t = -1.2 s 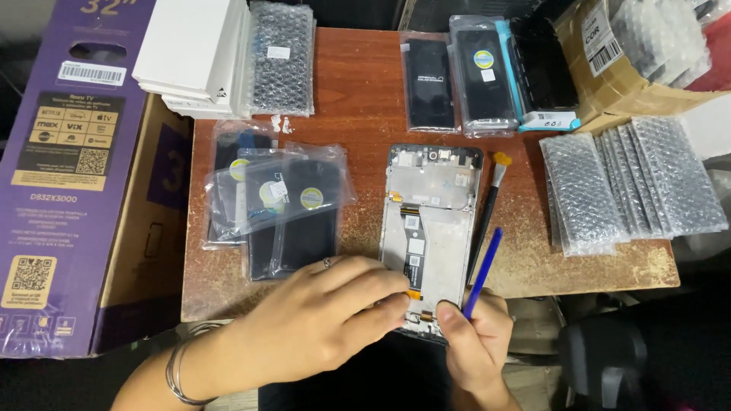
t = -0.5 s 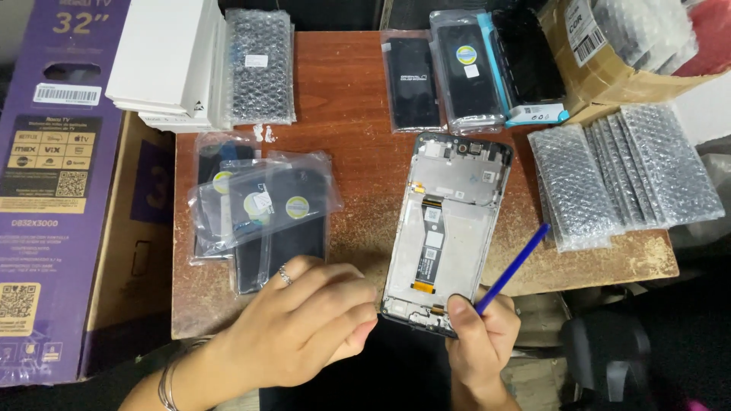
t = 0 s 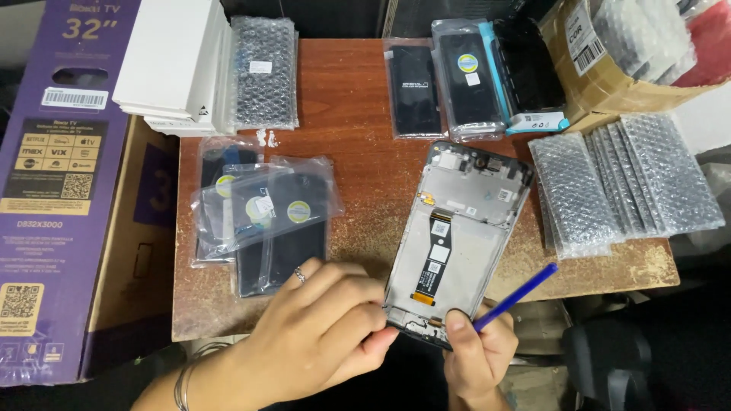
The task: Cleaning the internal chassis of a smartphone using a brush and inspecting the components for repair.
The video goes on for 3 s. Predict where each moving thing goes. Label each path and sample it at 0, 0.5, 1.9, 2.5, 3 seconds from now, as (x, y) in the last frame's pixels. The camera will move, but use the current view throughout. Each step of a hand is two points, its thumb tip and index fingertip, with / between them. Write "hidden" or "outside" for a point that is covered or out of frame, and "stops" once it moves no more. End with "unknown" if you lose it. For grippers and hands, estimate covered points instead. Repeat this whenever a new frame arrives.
open smartphone chassis: (457, 244) (482, 249) (454, 241) (441, 237) (437, 238)
blue plastic pry tool: (514, 297) (514, 317) (484, 314) (477, 308) (476, 301)
left hand: (398, 326)/(373, 322) (399, 313)/(389, 280) (373, 296)/(371, 258) (371, 297)/(366, 261) (364, 299)/(365, 262)
right hand: (452, 314)/(464, 347) (451, 324)/(443, 304) (428, 314)/(433, 331) (422, 310)/(420, 313) (424, 306)/(425, 317)

